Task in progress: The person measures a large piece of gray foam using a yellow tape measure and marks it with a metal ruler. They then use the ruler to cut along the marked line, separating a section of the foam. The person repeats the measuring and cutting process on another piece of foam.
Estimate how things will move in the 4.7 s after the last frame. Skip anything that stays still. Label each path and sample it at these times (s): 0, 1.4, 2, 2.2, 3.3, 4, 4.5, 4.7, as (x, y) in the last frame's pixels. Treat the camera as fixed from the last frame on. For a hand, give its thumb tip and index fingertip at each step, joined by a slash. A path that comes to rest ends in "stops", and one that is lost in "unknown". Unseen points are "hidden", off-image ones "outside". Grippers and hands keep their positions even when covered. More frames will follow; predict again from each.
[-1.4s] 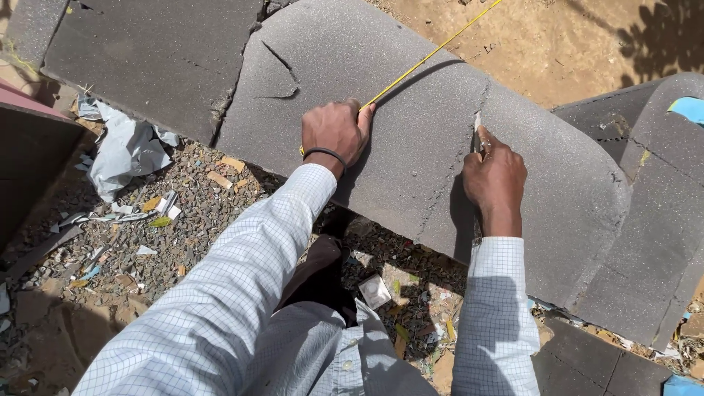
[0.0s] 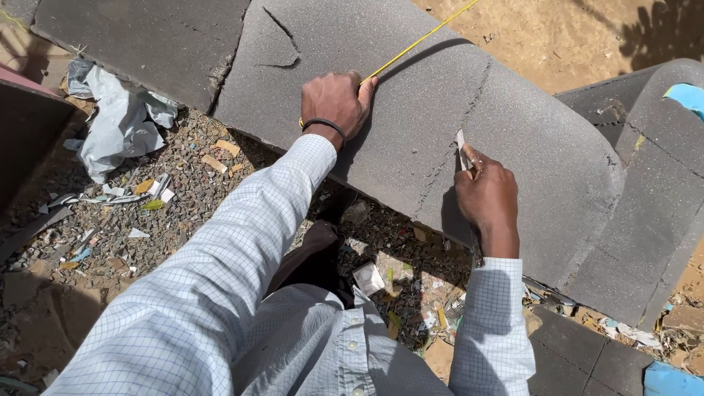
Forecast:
thin metal ruler: (464, 158) (448, 182) (436, 202) (431, 205) (408, 227) (376, 271) (416, 259) (454, 232)
right hand: (464, 175)/(471, 148) (447, 199)/(454, 172) (436, 223)/(445, 195) (429, 220)/(439, 193) (407, 231)/(420, 205) (370, 297)/(380, 280) (419, 300)/(422, 261) (444, 267)/(471, 236)

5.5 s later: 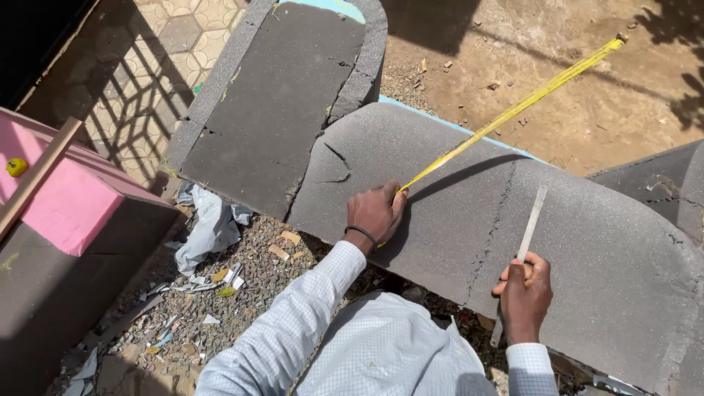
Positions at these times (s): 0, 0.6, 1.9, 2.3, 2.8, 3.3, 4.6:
yellow tape measure: (401, 190) (411, 261) hidden (406, 182) stops
thin metal ruler: (526, 242) (556, 157) (541, 191) (535, 190) (531, 178) (543, 148) (515, 150)
left hand: (406, 190)/(392, 198) (456, 218)/(448, 238) (436, 175)/(422, 161) (487, 179)/(480, 149) (513, 165)/(497, 161) (499, 148)/(484, 157) (495, 154)/(481, 162)
right hand: (518, 264)/(520, 256) (532, 155)/(522, 162) (529, 204)/(521, 199) (532, 204)/(545, 187) (531, 194)/(535, 171) (545, 176)/(546, 164) (536, 168)/(520, 162)

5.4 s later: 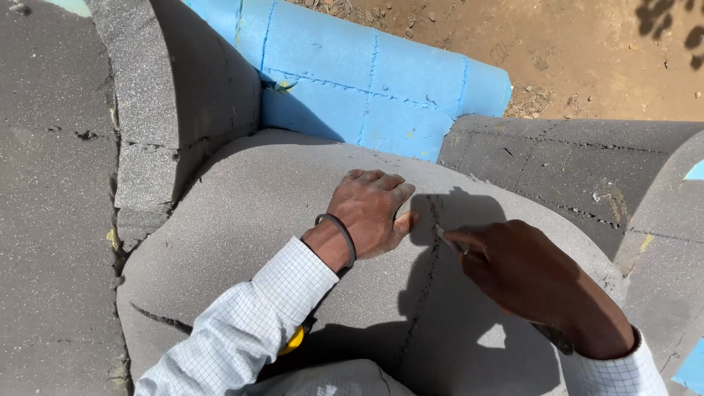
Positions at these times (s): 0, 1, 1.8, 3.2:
thin metal ruler: (451, 243) (428, 330) (414, 333) (412, 362)
left hand: (410, 216)/(411, 191) (417, 260)/(418, 221) (420, 252)/(419, 211) (405, 312)/(418, 283)
right hand: (438, 223)/(427, 207) (439, 373)/(436, 328) (413, 359)/(420, 323) outside/(418, 355)

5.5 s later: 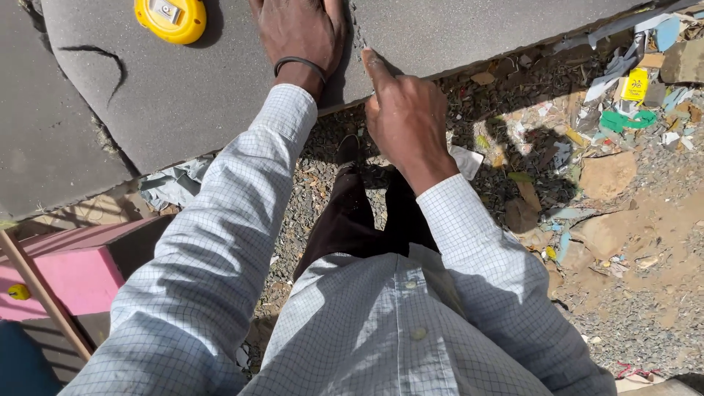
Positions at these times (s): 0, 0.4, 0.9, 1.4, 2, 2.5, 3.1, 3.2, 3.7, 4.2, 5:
thin metal ruler: (364, 44) (378, 68) (394, 128) (375, 116) (289, 99) (184, 125) outside outside outside outside outside
left hand: outside/(318, 1) (350, 43)/outside (351, 51)/outside (354, 64)/(331, 1) (311, 109)/(314, 78) (33, 134)/(8, 126) (88, 131)/(23, 134) (88, 132)/(22, 137) (57, 114)/outside (68, 125)/outside outside
right hand: (379, 95)/(372, 49) (399, 113)/(384, 68) (403, 181)/(406, 136) (386, 177)/(394, 124) (319, 162)/(326, 129) (227, 163)/(229, 139) (180, 4)/outside outside (37, 18)/(44, 8) (6, 119)/outside (19, 91)/outside

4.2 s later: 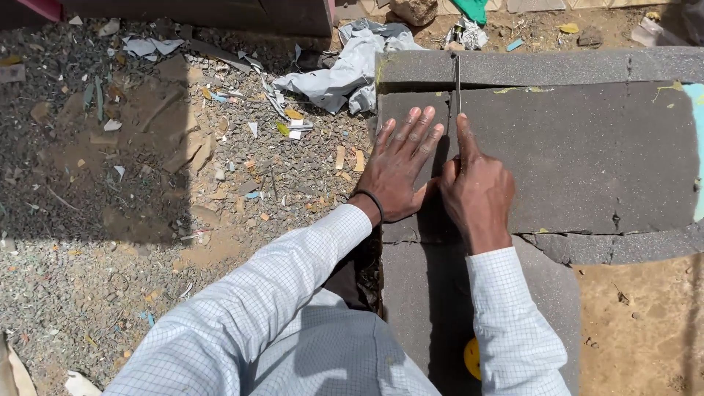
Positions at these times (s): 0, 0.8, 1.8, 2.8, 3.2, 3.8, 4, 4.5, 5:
thin metal ruler: (459, 99) (465, 121) (461, 122) (456, 133) (456, 148) (453, 181) (454, 197) (452, 187) (451, 203)
left hand: (435, 181)/(444, 126) (442, 88)/(434, 56) unknown
right hand: (455, 166)/(467, 119) (470, 192)/(472, 143) (468, 177)/(468, 134) (461, 180)/(461, 142) (458, 197)/(459, 156) (455, 231)/(458, 188) (457, 258)/(460, 214) (451, 243)/(455, 196) (453, 260)/(457, 212)

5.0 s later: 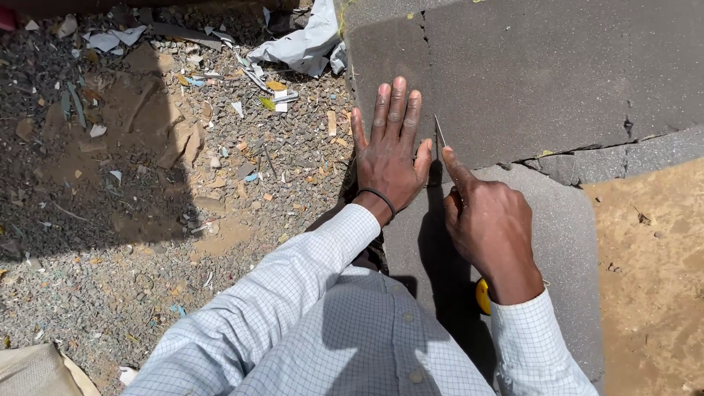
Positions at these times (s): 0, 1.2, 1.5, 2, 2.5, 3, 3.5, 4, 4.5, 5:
thin metal ruler: (441, 135) (445, 163) (446, 172) (450, 199) (449, 201) (560, 221) (522, 208) (508, 205) stops
left hand: (430, 137)/(418, 90) (431, 136)/(418, 89) (430, 136)/(418, 90) (430, 136)/(418, 89) (431, 136)/(419, 89) (428, 137)/(416, 90) (426, 165)/(415, 116) (410, 181)/(382, 125) (408, 179)/(372, 122) (406, 179)/(374, 124)
right hand: (452, 197)/(449, 145) (456, 229)/(453, 180) (458, 234)/(454, 186) (471, 263)/(461, 216) (470, 260)/(462, 223) (556, 294)/(572, 248) (511, 282)/(514, 272) (510, 275)/(515, 264) stops

